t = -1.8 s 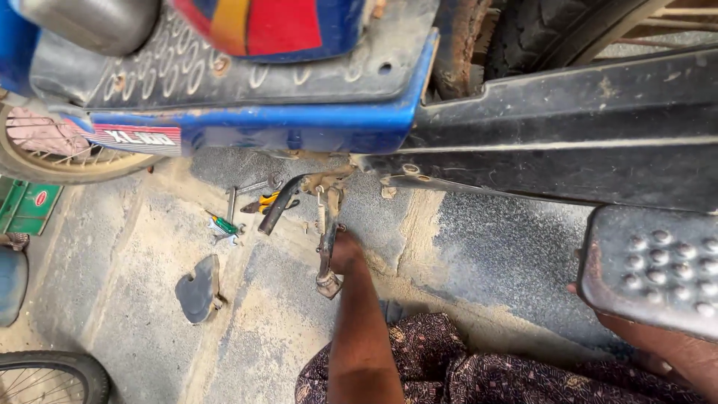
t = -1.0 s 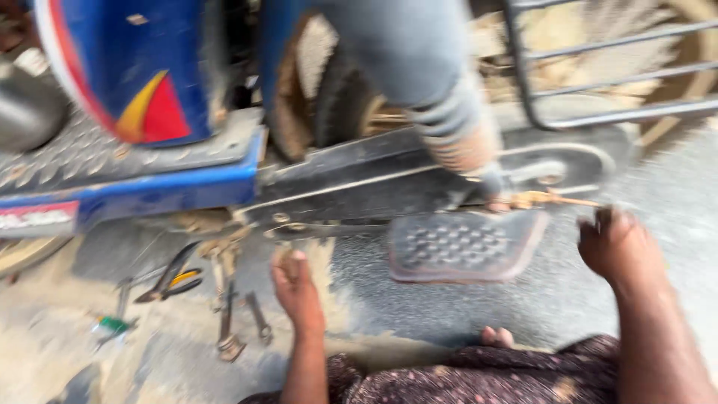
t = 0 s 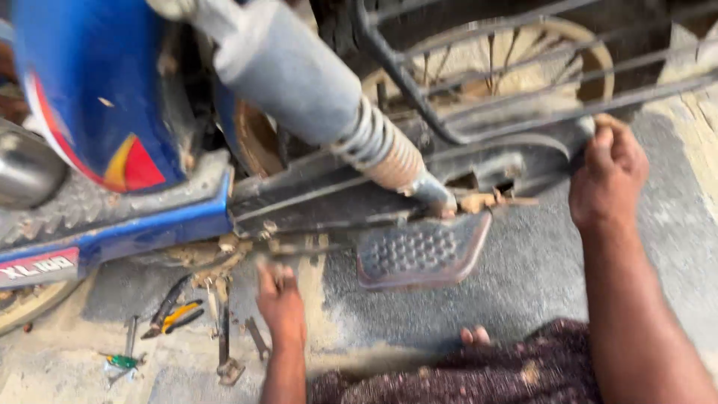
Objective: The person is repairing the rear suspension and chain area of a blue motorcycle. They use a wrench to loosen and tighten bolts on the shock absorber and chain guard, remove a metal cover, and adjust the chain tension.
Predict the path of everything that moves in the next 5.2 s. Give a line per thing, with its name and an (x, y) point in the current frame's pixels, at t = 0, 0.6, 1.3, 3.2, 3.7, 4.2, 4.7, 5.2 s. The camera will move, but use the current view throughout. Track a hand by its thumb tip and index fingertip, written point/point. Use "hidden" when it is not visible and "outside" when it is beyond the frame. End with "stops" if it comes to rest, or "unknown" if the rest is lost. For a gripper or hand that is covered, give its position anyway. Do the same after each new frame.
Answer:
black metal chain guard: (409, 174) (421, 180) (412, 174) (585, 145) (618, 187) (655, 236) (697, 290) (697, 290)
drive chain: hidden (286, 217) (286, 217) (336, 195) (332, 203) (325, 209) stops
left hand: (288, 271)/(261, 260) (276, 271)/(252, 257) (344, 203)/(350, 203) (372, 198)/(365, 222) (371, 203)/(363, 217) (410, 194)/(402, 171) (407, 197)/(396, 182) (400, 212)/(389, 181)
right hand: (600, 133)/(589, 122) (634, 113)/(597, 142) (607, 156)/(563, 133) outside unknown

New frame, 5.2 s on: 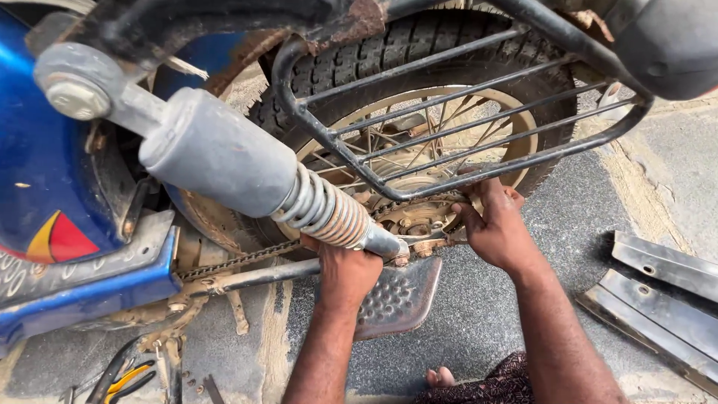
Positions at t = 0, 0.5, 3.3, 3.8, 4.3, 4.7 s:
drive chain: (294, 245) (273, 248) (408, 210) (410, 200) stops

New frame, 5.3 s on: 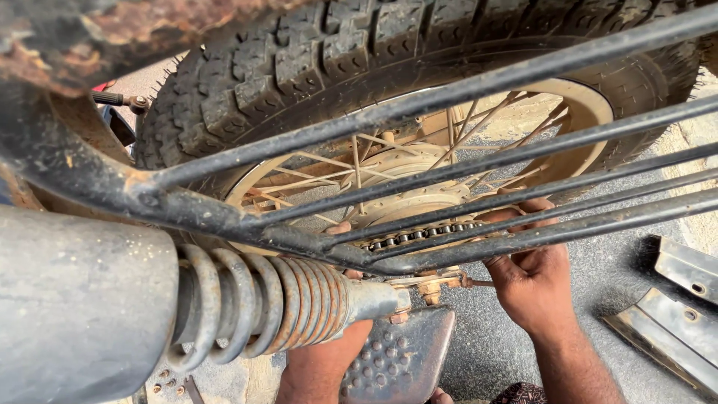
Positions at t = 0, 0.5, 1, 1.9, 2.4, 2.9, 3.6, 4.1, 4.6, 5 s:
drive chain: (421, 235) (416, 238) (422, 247) outside outside outside outside outside (253, 303) (283, 264)
left hand: (373, 298)/(358, 275) (362, 272)/(338, 251) (350, 284)/(330, 248) (371, 293)/(353, 239) (359, 293)/(337, 237) (326, 272)/(278, 239) (274, 334)/(265, 313) (235, 298)/(261, 276) (251, 266)/(258, 259) (240, 271)/(258, 268)
right hand: (480, 244)/(507, 196) (480, 243)/(509, 196) (493, 250)/(512, 197) (495, 250)/(516, 201) (499, 249)/(525, 194) (494, 248)/(523, 199) (592, 210)/(573, 195) (459, 289)/(452, 281) (447, 278)/(444, 263) (489, 271)/(486, 266)

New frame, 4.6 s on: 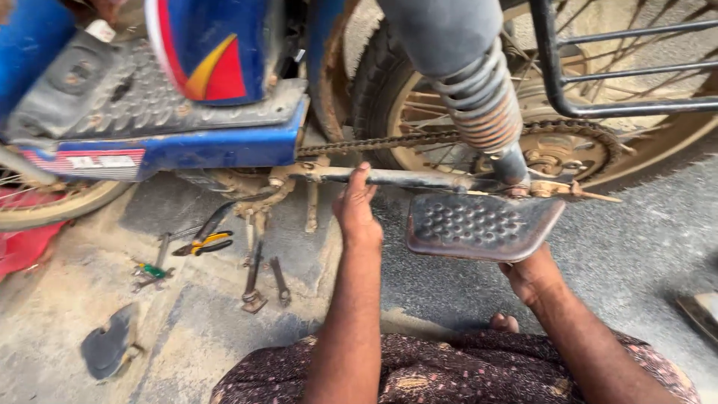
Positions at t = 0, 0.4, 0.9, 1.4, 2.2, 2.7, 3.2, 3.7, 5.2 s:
drive chain: (415, 139) (414, 147) (414, 147) (414, 147) (405, 151) (404, 157) (407, 155) (408, 155) (398, 137)
left hand: (364, 169)/(363, 173) (354, 171)/(358, 181) (359, 171)/(359, 173) (355, 174)/(354, 175) (355, 178)/(358, 190) (355, 179)/(357, 196) (354, 179)/(354, 192) (355, 178)/(354, 193) (359, 183)/(359, 198)
right hand: (507, 228)/(504, 221) (548, 223)/(545, 222) (592, 204)/(575, 207) (626, 200)/(587, 211) (573, 199)/(573, 195) (570, 187)/(572, 175) (573, 182)/(573, 169) (571, 183)/(572, 174) (590, 218)/(546, 219)

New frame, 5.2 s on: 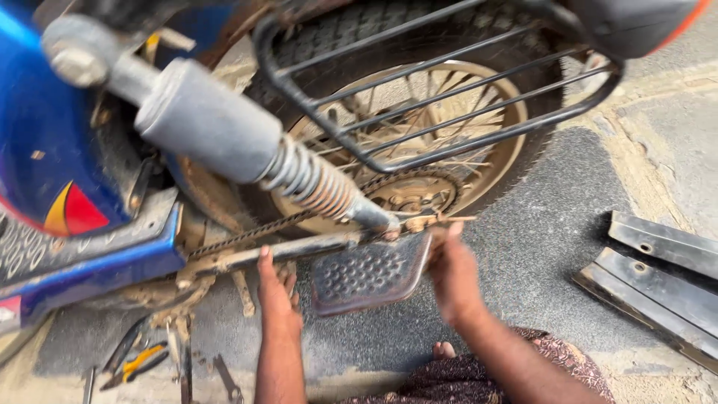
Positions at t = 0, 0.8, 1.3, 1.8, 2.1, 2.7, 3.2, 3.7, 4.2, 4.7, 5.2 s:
green-handled screwdriver: (75, 399) (75, 399) (75, 399) (75, 399) (75, 399) (75, 399) (75, 399) (82, 377) (79, 397) outside outside
bunch of silver spanners: (89, 385) (89, 385) (89, 385) (89, 385) (89, 385) (89, 385) (89, 385) (89, 385) (89, 385) (98, 358) (108, 374)
left hand: (266, 251)/(279, 262) (314, 305)/(303, 295) (346, 349)/(331, 333) (354, 361)/(340, 340) (333, 394)/(318, 373) outside (173, 376)/(170, 376) (141, 369)/(138, 382) (125, 400)/outside (149, 353)/(136, 361) (151, 363)/(142, 370)
right hand: (459, 223)/(431, 233) (377, 292)/(379, 281) (377, 291)/(390, 288) (392, 319)/(400, 301) (398, 340)/(406, 323) (375, 335)/(368, 318) (328, 337)/(329, 314) (340, 335)/(339, 321) (351, 328)/(354, 320) (375, 326)/(377, 306) (375, 324)/(379, 304)

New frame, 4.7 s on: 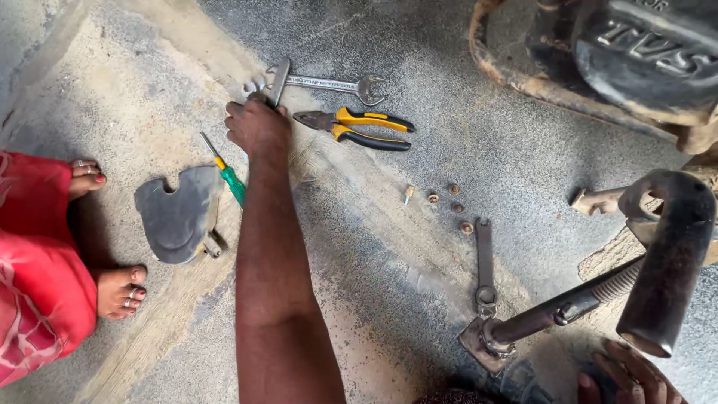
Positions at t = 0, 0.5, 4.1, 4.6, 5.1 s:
bunch of silver spanners: (273, 90) (270, 127) (359, 378) stops
left hand: (283, 111)/(262, 105) (278, 126)/(262, 122) (99, 229)/(95, 254) (162, 296)/(164, 291) (314, 343)/(314, 335)
right hand: (590, 368)/(619, 357) (583, 360)/(614, 350) outside outside/(694, 212) outside/(681, 304)

